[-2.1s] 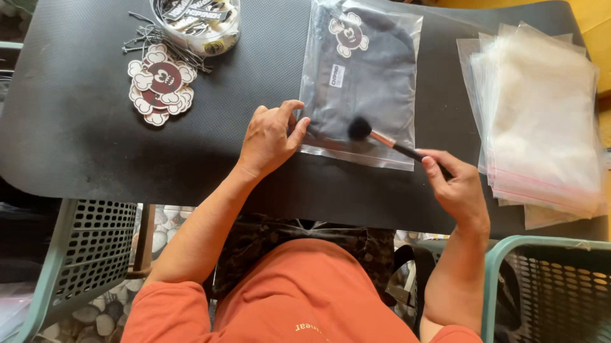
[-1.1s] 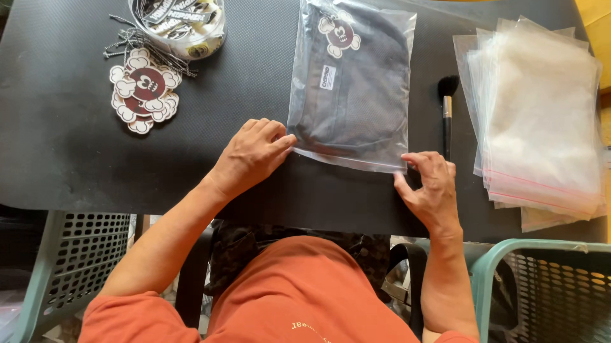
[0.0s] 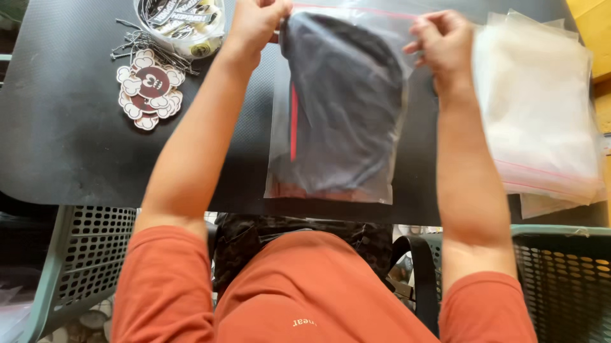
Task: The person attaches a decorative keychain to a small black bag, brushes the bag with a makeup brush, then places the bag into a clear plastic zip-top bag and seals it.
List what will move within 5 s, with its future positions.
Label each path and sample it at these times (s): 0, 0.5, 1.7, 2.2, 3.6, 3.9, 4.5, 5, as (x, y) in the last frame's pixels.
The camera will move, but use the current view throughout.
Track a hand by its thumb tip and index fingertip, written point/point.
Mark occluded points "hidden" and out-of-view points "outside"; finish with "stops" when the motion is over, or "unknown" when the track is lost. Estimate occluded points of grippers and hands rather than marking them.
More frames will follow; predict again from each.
clear zip bag containing black pouch with tag: (338, 105) hidden (333, 102) (333, 102) (333, 102) (333, 102) (333, 102) (369, 108)
black makeup brush: (443, 109) (445, 108) (372, 59) (421, 52) (450, 107) (444, 101) stops
right hand: (417, 24)/(419, 26) (441, 107)/(458, 95) (386, 75)/(385, 81) (417, 55)/(420, 60) (455, 128)/(462, 128) (435, 120)/(445, 118) (388, 95)/(394, 95) (372, 33)/(383, 28)

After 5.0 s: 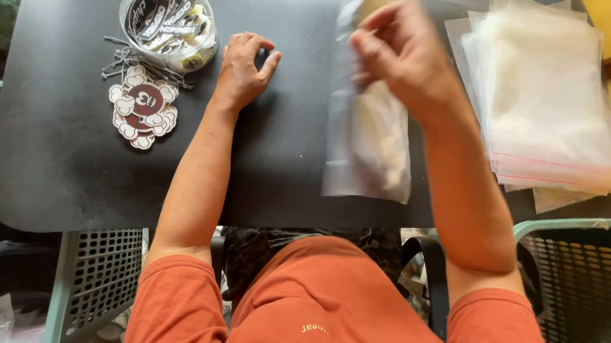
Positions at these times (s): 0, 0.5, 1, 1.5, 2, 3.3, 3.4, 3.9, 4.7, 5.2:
clear zip bag containing black pouch with tag: (368, 114) (338, 108) (337, 109) (337, 109) (337, 109) (337, 113) stops
black makeup brush: (447, 101) (448, 101) (404, 94) (414, 72) (316, 104) (456, 104) stops
left hand: (277, 55)/(272, 50) (290, 70)/(278, 56) (288, 70)/(279, 62) (287, 70)/(279, 63) (277, 52)/(275, 57) (284, 40)/(270, 34) (284, 25)/(267, 20) (292, 20)/(288, 24) (291, 19)/(288, 21) (301, 21)/(302, 21)
right hand: (367, 35)/(379, 29) (441, 119)/(458, 108) (417, 127)/(411, 103) (409, 90)/(410, 83) (345, 92)/(335, 86) (406, 53)/(416, 52) (404, 41)/(412, 41) (403, 40)/(407, 33) (401, 37)/(399, 41) (400, 36)/(401, 40)

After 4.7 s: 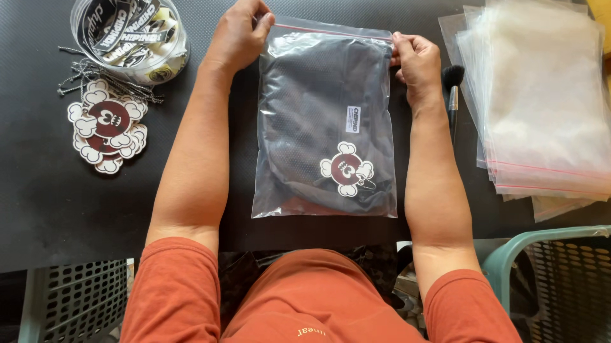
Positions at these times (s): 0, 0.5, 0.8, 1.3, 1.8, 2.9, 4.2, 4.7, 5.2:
left hand: (272, 19)/(269, 21) (283, 20)/(285, 21) (280, 25)/(285, 10) (279, 23)/(285, 3) (309, 18)/(293, 28) (313, 26)/(307, 30) (311, 29)/(308, 31) stops
right hand: (394, 36)/(391, 40) (392, 35)/(393, 39) (390, 37)/(394, 35) (391, 38)/(397, 30) (388, 34)/(391, 31) (347, 15)/(341, 8) (336, 31)/(333, 30) (336, 33)/(333, 35) (336, 34)/(336, 37)

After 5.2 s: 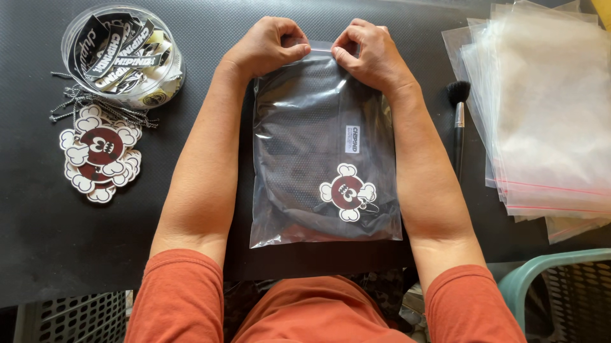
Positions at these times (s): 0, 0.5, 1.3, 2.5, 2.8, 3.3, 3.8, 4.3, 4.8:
left hand: (309, 49)/(305, 51) (304, 48)/(303, 47) (311, 48)/(309, 50) (323, 51)/(315, 52) (318, 49)/(311, 51) (295, 49)/(295, 49) (284, 46)/(284, 50) (275, 48)/(282, 50) (275, 49)/(275, 52)
right hand: (335, 52)/(335, 55) (334, 52)/(336, 53) (333, 51)/(334, 54) (329, 52)/(331, 52) (329, 51)/(331, 52) (330, 52)/(332, 54) (333, 50)/(337, 54) (351, 52)/(346, 56) (349, 53)/(347, 56)

